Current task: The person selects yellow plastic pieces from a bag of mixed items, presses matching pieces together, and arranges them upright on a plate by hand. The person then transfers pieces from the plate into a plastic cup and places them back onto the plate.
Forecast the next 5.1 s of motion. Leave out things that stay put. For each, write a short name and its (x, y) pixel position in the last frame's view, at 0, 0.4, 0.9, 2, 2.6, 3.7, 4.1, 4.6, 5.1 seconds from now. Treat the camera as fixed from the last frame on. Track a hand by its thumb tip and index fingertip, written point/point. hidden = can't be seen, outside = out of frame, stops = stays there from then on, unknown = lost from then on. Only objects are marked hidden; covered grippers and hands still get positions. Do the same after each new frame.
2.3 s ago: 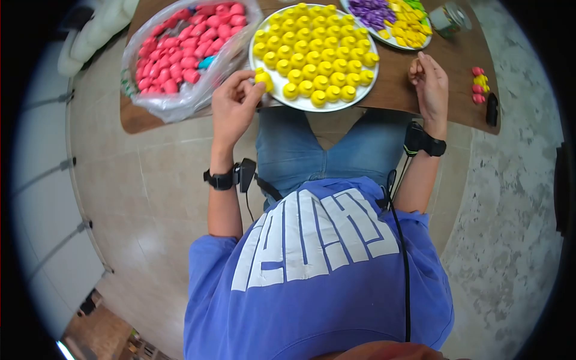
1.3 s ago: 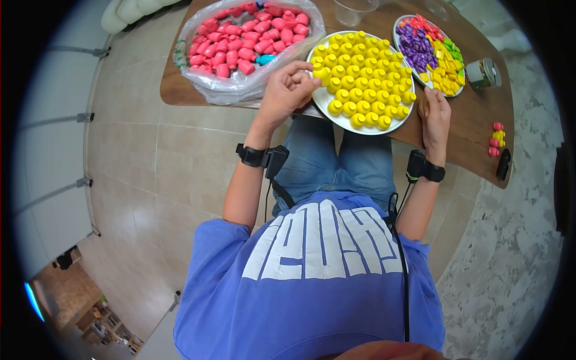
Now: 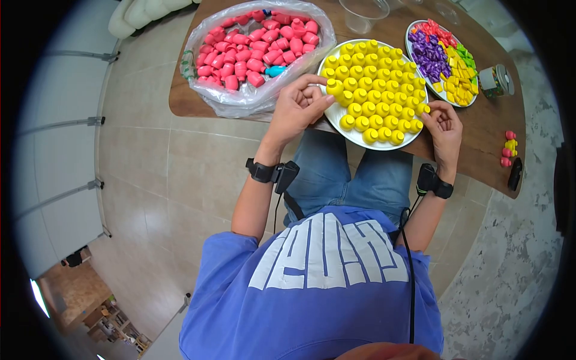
yellow plastic bottle-shaped piece: (334, 87) (334, 87) (332, 80) (314, 60) (300, 71) (325, 81) (321, 61) stops
left hand: (332, 99)/(330, 85) (332, 99)/(331, 85) (328, 94)/(327, 83) (324, 89)/(325, 83) (312, 92)/(316, 103) (335, 103)/(327, 91) (325, 102)/(317, 79) (343, 24)/outside (365, 25)/(360, 3)
right hand: (422, 115)/(427, 104) (421, 116)/(427, 105) (423, 113)/(428, 103) (435, 118)/(438, 110) (437, 117)/(441, 111) (414, 69)/(416, 60) (416, 49)/(418, 42) (417, 56)/(422, 54) (418, 70)/(419, 61)

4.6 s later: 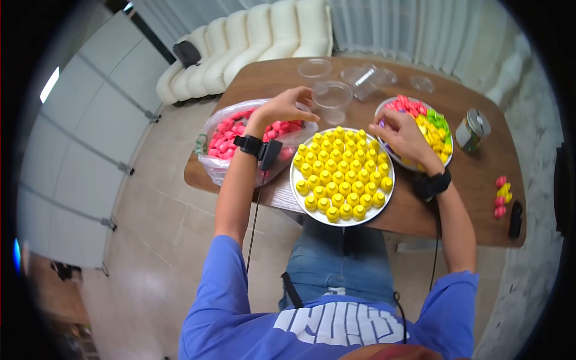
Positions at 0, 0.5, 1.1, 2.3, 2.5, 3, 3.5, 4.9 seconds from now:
clear plastic cup: (332, 101) (334, 97) (340, 106) stops
yellow plastic bottle-shaped piece: hidden (372, 144) (368, 122) (339, 115) (339, 116) (339, 118) (340, 117) (338, 108)
yellow plastic bottle-shaped piece: hidden (361, 135) (361, 135) (359, 126) (359, 130) (367, 140) (372, 139) (341, 116)
left hand: (314, 117)/(314, 94) (333, 115)/(333, 96) (334, 125)/(341, 94) stops
right hand: (372, 131)/(378, 128) (376, 144)/(377, 136) (377, 122)/(375, 118) (372, 121)/(367, 106) (371, 127)/(367, 115) (375, 148)/(359, 130) (372, 146)/(366, 137) (374, 142)/(364, 131)

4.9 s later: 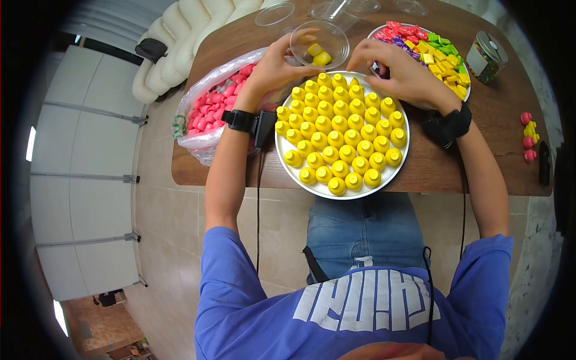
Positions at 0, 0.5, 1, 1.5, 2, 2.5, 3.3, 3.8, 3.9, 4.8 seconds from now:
yellow plastic bottle-shaped piece: (355, 84) (347, 58) (326, 60) (326, 60) (325, 60) hidden hidden hidden hidden hidden
yellow plastic bottle-shaped piece: (356, 93) (356, 93) (355, 93) (355, 85) (357, 93) (334, 50) hidden hidden hidden hidden
yellow plastic bottle-shaped piece: (372, 100) (372, 100) (372, 100) (372, 100) (372, 100) (372, 100) (323, 54) (314, 55) stops
yellow plastic bottle-shaped piece: (388, 106) (388, 106) (388, 106) (388, 106) (388, 106) (388, 106) (388, 106) (382, 106) (379, 104) (324, 42)
right hand: (372, 82)/(356, 70) (362, 66)/(355, 58) (365, 90)/(354, 84) (361, 82)/(358, 80) (367, 89)/(356, 83) (356, 64)/(349, 47) (361, 55)/(351, 38) (384, 105)/(376, 94) (381, 101)/(373, 91) (366, 73)/(347, 58)

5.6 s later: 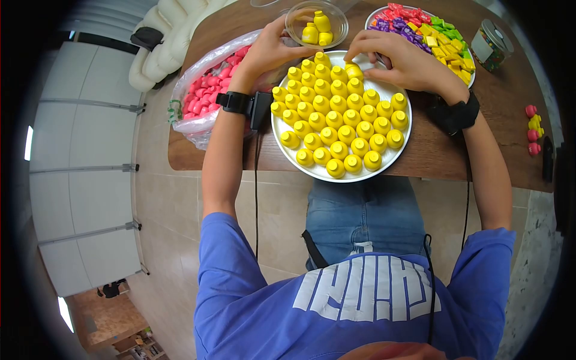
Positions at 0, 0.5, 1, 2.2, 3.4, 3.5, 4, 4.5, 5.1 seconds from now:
yellow plastic bottle-shaped piece: (354, 71) (359, 67) (322, 36) (327, 37) hidden hidden hidden hidden hidden
yellow plastic bottle-shaped piece: (338, 74) (338, 74) (338, 74) (329, 20) (326, 27) stops
yellow plastic bottle-shaped piece: hidden hidden (323, 62) (323, 62) (350, 63) (347, 66) (347, 76) (347, 74) (351, 72)
right hand: (368, 72)/(352, 58) (369, 77)/(357, 59) (352, 43)/(342, 21) (357, 40)/(349, 28) (359, 62)/(358, 57) (357, 57)/(356, 51) (358, 43)/(351, 33) (355, 74)/(345, 67) (357, 71)/(349, 64)

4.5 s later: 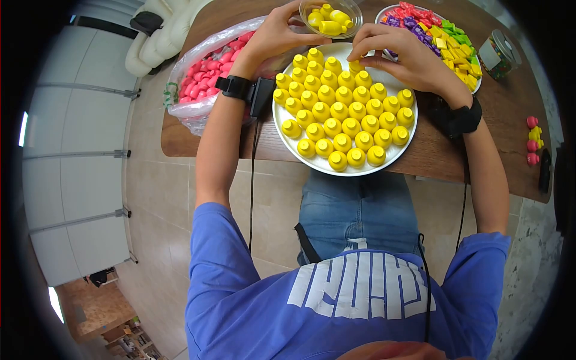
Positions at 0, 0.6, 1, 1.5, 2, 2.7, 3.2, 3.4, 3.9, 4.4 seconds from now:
clear plastic cup: (330, 17) (331, 16) (331, 16) (331, 15) (330, 15) (331, 16) (320, 11) outside (204, 57) (188, 41)
yellow plastic bottle-shaped piece: (356, 66) (360, 64) (363, 64) (364, 61) (361, 64) (355, 26) hidden hidden hidden hidden
left hand: (335, 37)/(328, 3) (334, 38)/(329, 1) (332, 38)/(329, 1) (333, 38)/(328, 4) (332, 38)/(328, 4) (333, 39)/(328, 5) (327, 24)/outside (290, 2)/outside (211, 74)/(202, 49) (176, 60)/(189, 24)
right hand: (365, 67)/(355, 59) (367, 64)/(359, 56) (366, 63)/(360, 56) (373, 50)/(366, 46) (371, 54)/(365, 52) (372, 28)/(363, 22) (378, 28)/(367, 18) (375, 37)/(368, 33) (374, 53)/(369, 51) (373, 46)/(369, 43)

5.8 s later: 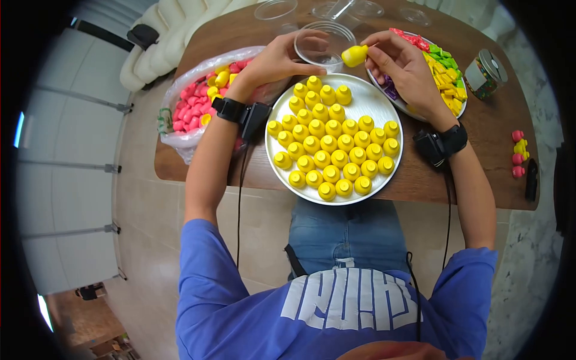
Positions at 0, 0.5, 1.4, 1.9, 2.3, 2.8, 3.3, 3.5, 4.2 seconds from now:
yellow plastic bottle-shaped piece: (354, 56) (333, 60) (332, 62) (331, 63) (328, 59) (327, 63) (328, 63) (328, 64) hidden
yellow plastic bottle-shaped piece: (344, 94) (344, 94) (325, 61) (319, 60) (316, 51) (315, 54) (316, 55) (316, 55) (314, 63)
yellow plastic bottle-shaped piece: (328, 94) (328, 94) (328, 94) (328, 95) (329, 96) (341, 97) (358, 97) (351, 69) (327, 56)
left hand: (323, 72)/(326, 39) (323, 72)/(326, 40) (320, 76)/(328, 36) (322, 67)/(321, 37) (319, 74)/(324, 34) (320, 75)/(327, 34) (320, 76)/(328, 34) (320, 76)/(328, 35) (317, 57)/(314, 47)
right hand: (369, 55)/(360, 51) (358, 94)/(344, 82) (360, 66)/(354, 51) (354, 106)/(335, 96) (355, 110)/(335, 96) (357, 98)/(348, 86) (356, 96)/(357, 87) (359, 71)/(358, 60) (357, 108)/(341, 100)

